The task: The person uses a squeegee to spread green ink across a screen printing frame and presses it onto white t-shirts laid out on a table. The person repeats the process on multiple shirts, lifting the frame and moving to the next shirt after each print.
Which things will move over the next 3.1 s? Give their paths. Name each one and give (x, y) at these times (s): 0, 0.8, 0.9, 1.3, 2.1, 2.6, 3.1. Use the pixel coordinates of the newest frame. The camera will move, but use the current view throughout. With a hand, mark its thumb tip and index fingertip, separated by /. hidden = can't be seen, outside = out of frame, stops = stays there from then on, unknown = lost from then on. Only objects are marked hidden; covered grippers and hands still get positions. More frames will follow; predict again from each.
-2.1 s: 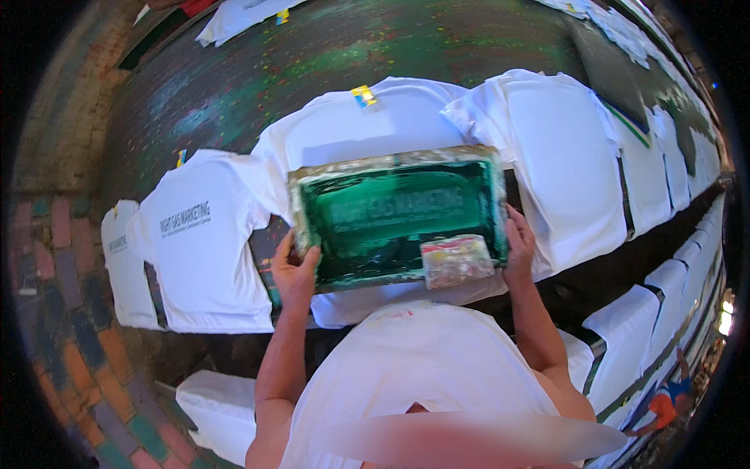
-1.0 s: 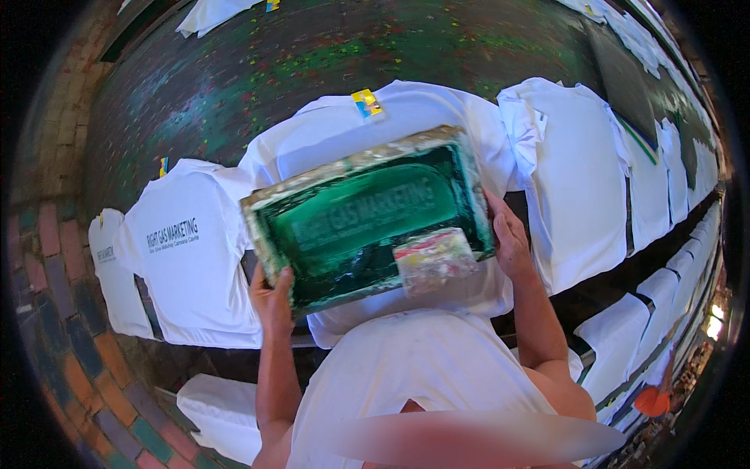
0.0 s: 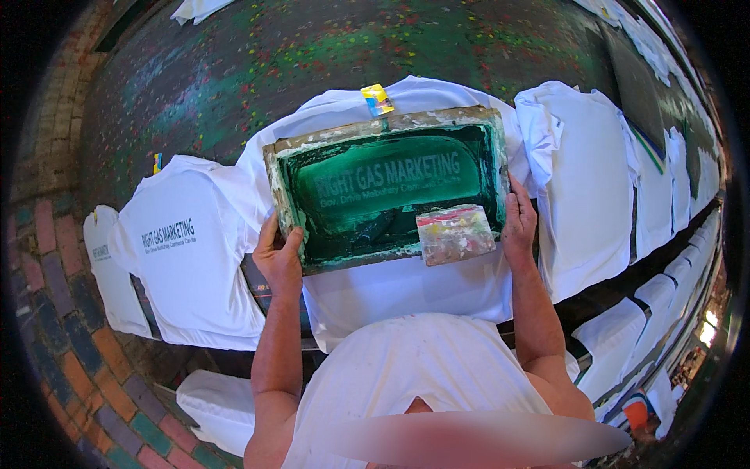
green-inked screen printing frame: (389, 188) (414, 158) (411, 158) (394, 174) (389, 168) (385, 166) (390, 171)
left hand: (297, 229)/(281, 207) (260, 225)/(237, 214) (259, 224)/(238, 213) (288, 218)/(271, 203) (292, 201)/(281, 185) (288, 199)/(275, 185) (292, 205)/(281, 191)
right hand: (511, 193)/(507, 173) (528, 177)/(521, 162) (526, 178)/(520, 161) (515, 173)/(512, 156) (498, 163)/(496, 149) (494, 162)/(491, 149) (496, 170)/(496, 157)

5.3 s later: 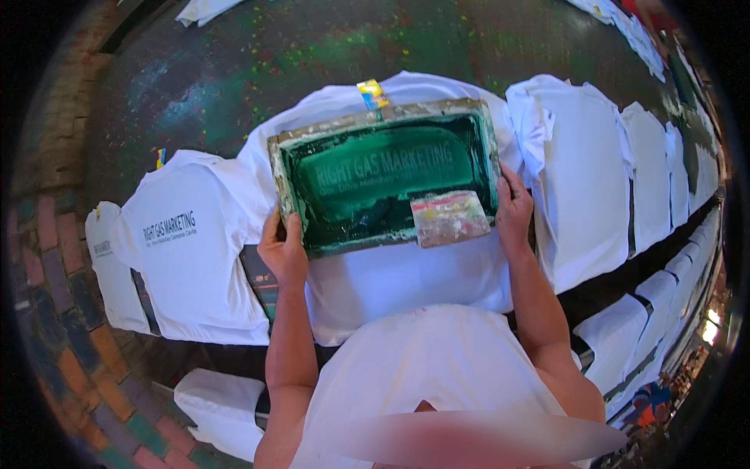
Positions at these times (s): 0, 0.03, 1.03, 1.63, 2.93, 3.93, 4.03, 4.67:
small paint-stained squeegee: (450, 218) (450, 218) (385, 201) (332, 143) (432, 206) (326, 165) (319, 153) (348, 164)
left hand: (293, 216)/(283, 201) (293, 216)/(282, 201) (301, 201)/(286, 186) (339, 236)/(289, 202) (329, 244)/(283, 205) (337, 238)/(288, 198) stops
right hand: (500, 179)/(499, 163) (500, 178)/(499, 163) (419, 209)/(399, 194) (363, 148)/(340, 138) (466, 202)/(443, 193) (362, 168)/(335, 158) (352, 163)/(325, 151) (378, 168)/(352, 157)

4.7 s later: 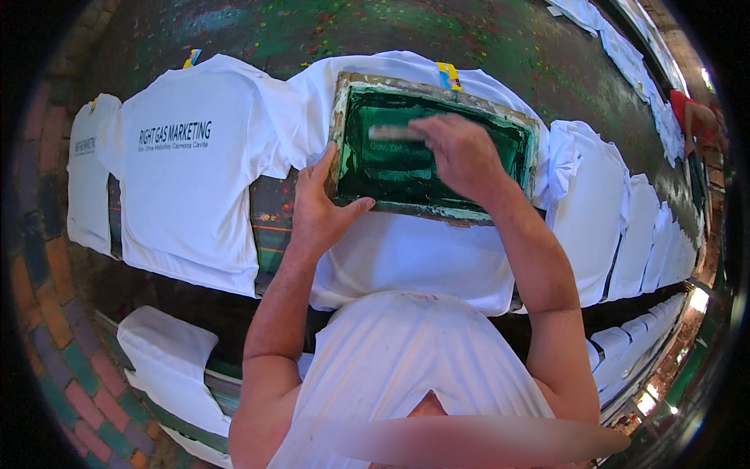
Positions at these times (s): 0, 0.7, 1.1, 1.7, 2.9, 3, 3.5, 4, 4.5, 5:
green-inked screen printing frame: (435, 148) (430, 158) (426, 152) (433, 156) (420, 156) (422, 154) (427, 155) (434, 153) (460, 159) (450, 166)
small paint-stained squeegee: (400, 132) (467, 160) (508, 188) (404, 112) (499, 207) (496, 211) (506, 228) stops
left hand: (367, 205)/(331, 145) (355, 206)/(319, 151) (350, 202)/(320, 149) (331, 148)/(321, 128) (334, 153)/(312, 137) (336, 156)/(313, 138) (331, 162)/(317, 148) (334, 165)/(325, 160) (341, 155)/(331, 144) (351, 166)/(336, 146)
right hand: (435, 146)/(416, 126) (479, 152)/(461, 150) (511, 201)/(502, 189) (424, 129)/(406, 109) (496, 223)/(489, 208) (485, 231)/(483, 213) (560, 178)/(569, 176) (540, 179)/(538, 170) (546, 208)/(538, 182) (541, 217)/(538, 193)

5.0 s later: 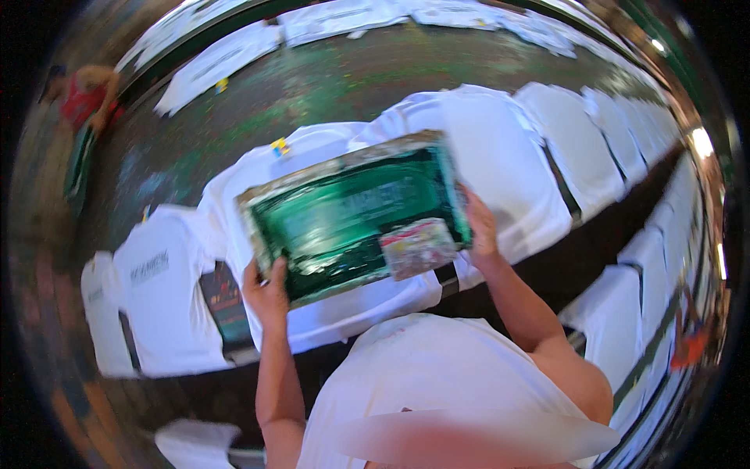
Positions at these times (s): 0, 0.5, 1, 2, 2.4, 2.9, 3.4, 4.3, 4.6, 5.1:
green-inked screen printing frame: (355, 217) (387, 213) (393, 210) (260, 199) (359, 190) (406, 179) (396, 165) (404, 167) (409, 162) (399, 157)
left hand: (280, 261)/(265, 250) (325, 252)/(309, 239) (338, 250)/(320, 233) (271, 298)/(239, 301) (313, 260)/(302, 256) (354, 212)/(334, 204) (344, 197)/(329, 189) (306, 201)/(279, 199) (304, 200)/(279, 198) (335, 189)/(318, 179)
right hand: (468, 205)/(458, 186) (495, 200)/(479, 187) (502, 192)/(491, 178) (451, 141)/(457, 124) (478, 155)/(470, 144) (491, 162)/(478, 161) (477, 154)/(471, 153) (486, 146)/(481, 143) (488, 143)/(482, 140) (480, 147)/(477, 143)

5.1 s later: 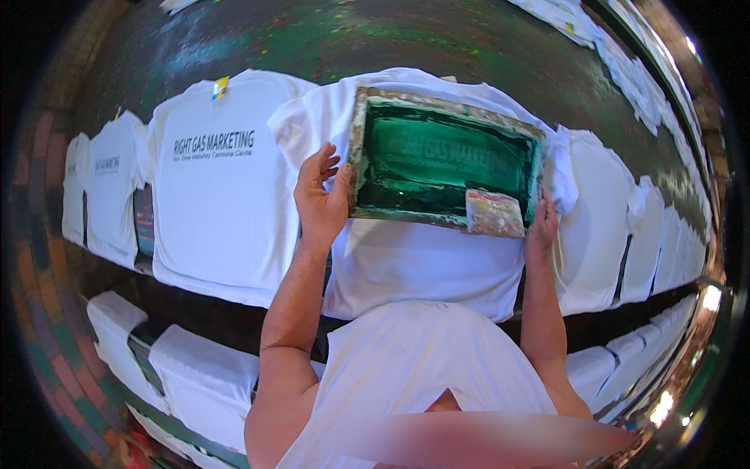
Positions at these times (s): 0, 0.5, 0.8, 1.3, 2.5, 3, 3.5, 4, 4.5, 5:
small paint-stained squeegee: (495, 213) (495, 213) (495, 213) (495, 213) (495, 213) (495, 213) (495, 213) (491, 210) (502, 187) (426, 158)
left hand: (344, 167)/(327, 143) (353, 159)/(339, 138) (349, 156)/(335, 136) (348, 155)/(336, 134) (343, 161)/(329, 143) (344, 162)/(330, 143) (341, 162)/(329, 143) (368, 182)/(330, 145) (385, 218)/(346, 163) (389, 218)/(348, 160)
right hand: (542, 199)/(540, 188) (529, 195)/(530, 182) (527, 193)/(527, 180) (526, 192)/(527, 180) (527, 196)/(528, 186) (528, 197)/(529, 186) (525, 196)/(526, 185) (505, 229)/(499, 209) (520, 203)/(512, 186) (455, 164)/(439, 150)

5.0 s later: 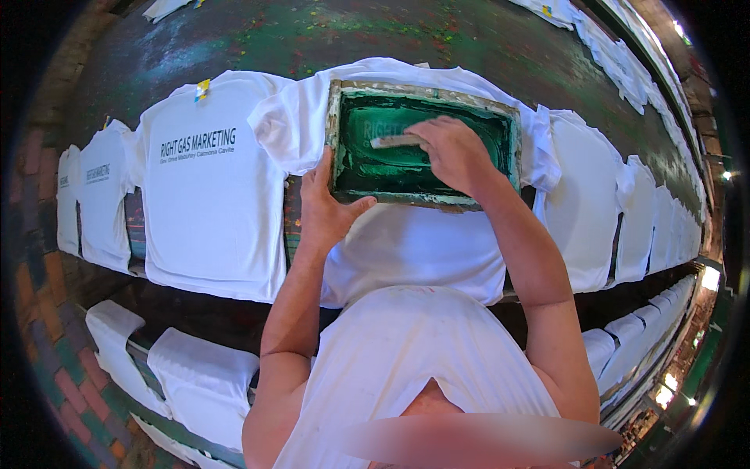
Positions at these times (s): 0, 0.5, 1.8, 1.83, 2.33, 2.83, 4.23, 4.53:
small paint-stained squeegee: (401, 141) (386, 158) (470, 162) (468, 168) (407, 156) (389, 170) (473, 178) (422, 138)
left hand: (369, 203)/(326, 149) (369, 207)/(327, 150) (356, 212)/(309, 158) (357, 212)/(309, 158) (361, 208)/(319, 152) (369, 210)/(325, 151) (358, 207)/(310, 154) (358, 208)/(316, 153)
right hand: (429, 145)/(413, 132) (414, 171)/(388, 152) (493, 171)/(477, 155) (491, 180)/(476, 164) (439, 156)/(417, 144) (418, 184)/(395, 169) (495, 190)/(481, 178) (452, 140)/(435, 130)

